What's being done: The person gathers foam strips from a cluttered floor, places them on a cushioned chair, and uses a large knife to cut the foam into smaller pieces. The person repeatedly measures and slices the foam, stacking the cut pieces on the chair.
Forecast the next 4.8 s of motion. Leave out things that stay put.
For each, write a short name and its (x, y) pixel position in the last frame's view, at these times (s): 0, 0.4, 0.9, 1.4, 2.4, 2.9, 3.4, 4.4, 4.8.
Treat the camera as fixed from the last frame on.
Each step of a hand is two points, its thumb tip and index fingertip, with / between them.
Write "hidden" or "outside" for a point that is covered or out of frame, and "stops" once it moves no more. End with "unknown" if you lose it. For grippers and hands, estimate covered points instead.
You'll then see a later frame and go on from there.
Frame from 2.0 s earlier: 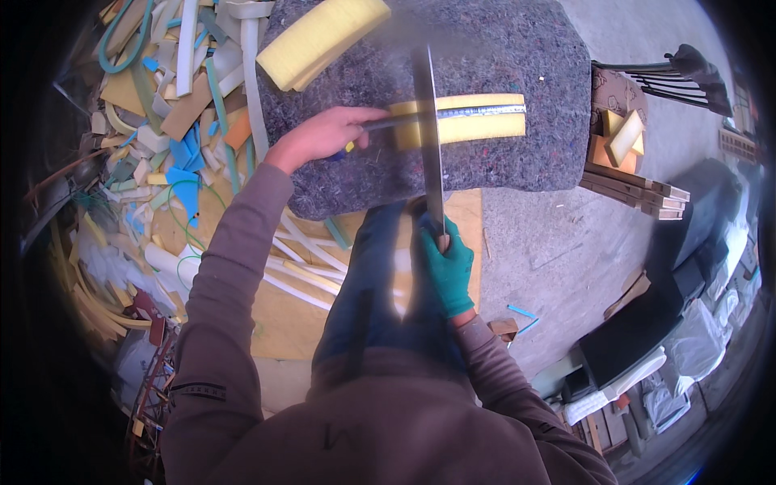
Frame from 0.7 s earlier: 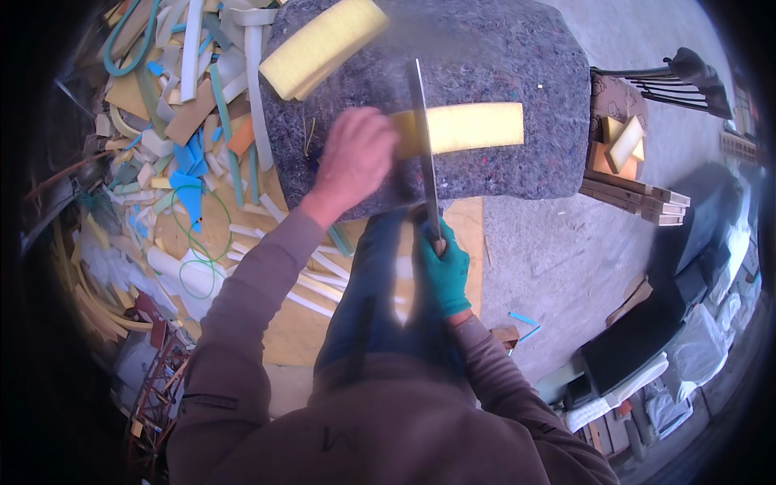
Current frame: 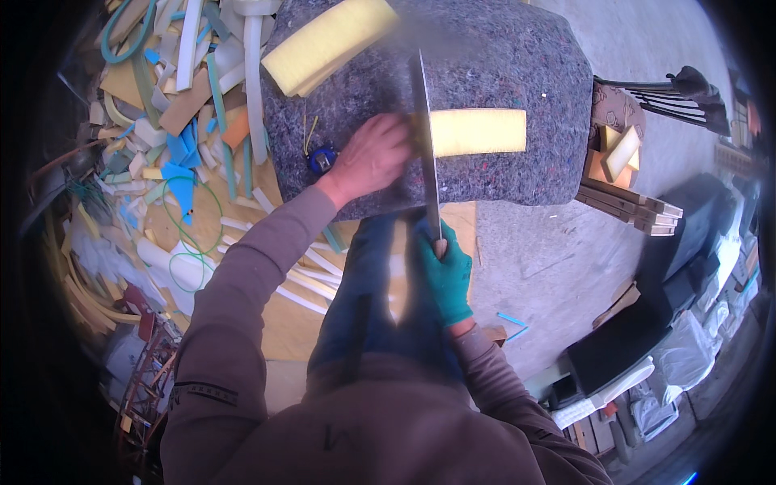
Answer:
large cleaver knife: (427, 143) (421, 116) (426, 167) (427, 176) (419, 136) (420, 134) (429, 192) (441, 224) (567, 172)
small yellow foam offcut: hidden hidden hidden hidden hidden hidden hidden (402, 138) outside
left hand: (400, 160)/(410, 147) (400, 161)/(412, 146) (399, 159)/(411, 141) (397, 158)/(408, 139) (399, 161)/(411, 135) (397, 161)/(405, 141) (399, 159)/(405, 141) (401, 159)/(400, 140) (412, 34)/(392, 9)
right hand: (424, 241)/(433, 221) (416, 213)/(431, 195) (426, 260)/(438, 239) (427, 271)/(437, 250) (419, 239)/(434, 215) (419, 236)/(433, 214) (432, 276)/(440, 254) (449, 312)/(458, 289) (525, 251)/(543, 237)

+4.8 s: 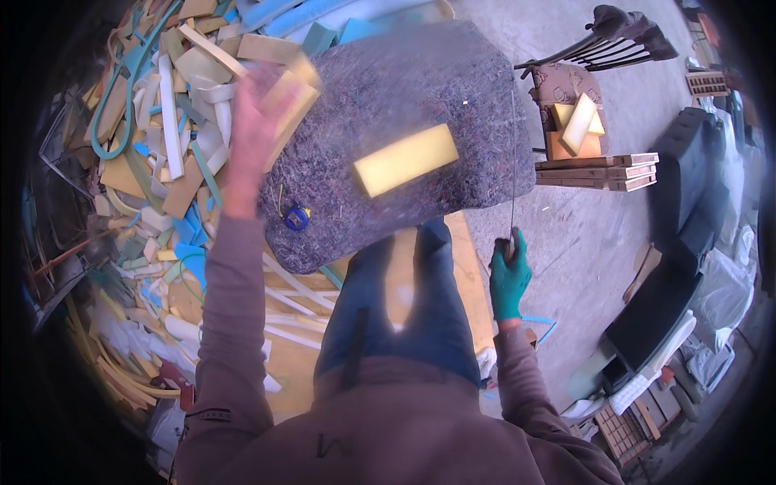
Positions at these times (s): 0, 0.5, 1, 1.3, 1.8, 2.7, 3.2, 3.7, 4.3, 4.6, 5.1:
large cleaver knife: (513, 164) (486, 123) (485, 113) stops
blue tape measure: (297, 218) (297, 218) (297, 217) (297, 216) (377, 239) (344, 198) (338, 187) (339, 186) (340, 181) (339, 142) (340, 140)
yellow foam block: (406, 160) (422, 159) (391, 159) stops
left hand: (314, 107)/(298, 90) (415, 178)/(399, 150) (327, 197)/(301, 189) (314, 213)/(298, 202) (391, 238)/(384, 211) (346, 197)/(341, 201) (339, 186)/(337, 192) (341, 185)/(339, 190) (348, 178)/(345, 183) (351, 139)/(344, 140) (354, 135)/(352, 133)
right hand: (498, 249)/(512, 231) (498, 195)/(517, 171) (502, 191)/(512, 164) (468, 198)/(471, 176) (395, 230)/(389, 226) (425, 170)/(413, 186) (455, 156)/(439, 177) (454, 155)/(440, 175) (457, 160)/(447, 173) (461, 162)/(450, 174) (510, 184)/(522, 170)

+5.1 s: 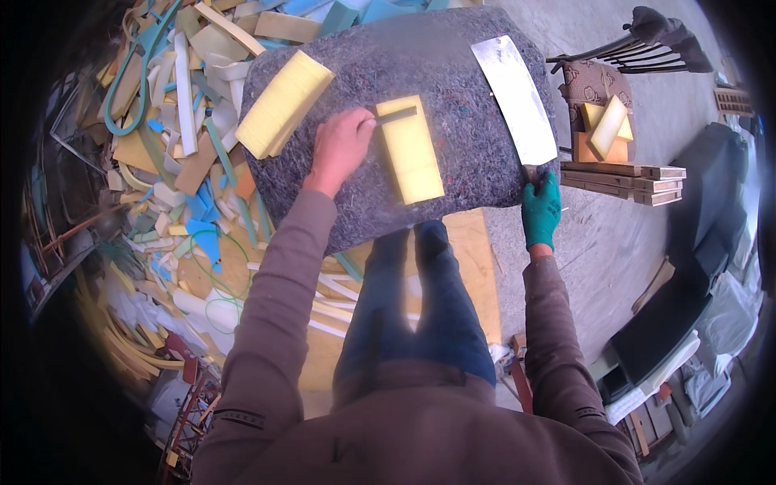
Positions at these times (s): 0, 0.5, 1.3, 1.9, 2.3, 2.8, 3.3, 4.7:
large cleaver knife: (517, 105) (519, 106) (493, 139) (439, 164) (437, 169) (436, 167) (435, 169) (424, 163)
blue tape measure: (355, 126) (356, 125) (365, 178) (380, 198) stops
left hand: (370, 121)/(368, 118) (371, 119)/(369, 114) (376, 174)/(374, 168) (392, 194)/(390, 190) (394, 194)/(392, 190) (395, 195)/(392, 192) (394, 195)/(392, 192) (388, 195)/(387, 191)
right hand: (533, 184)/(547, 170) (535, 187)/(542, 173) (485, 232)/(488, 227) (450, 255)/(455, 227) (448, 255)/(454, 232) (451, 256)/(455, 234) (449, 255)/(456, 233) (440, 258)/(452, 231)

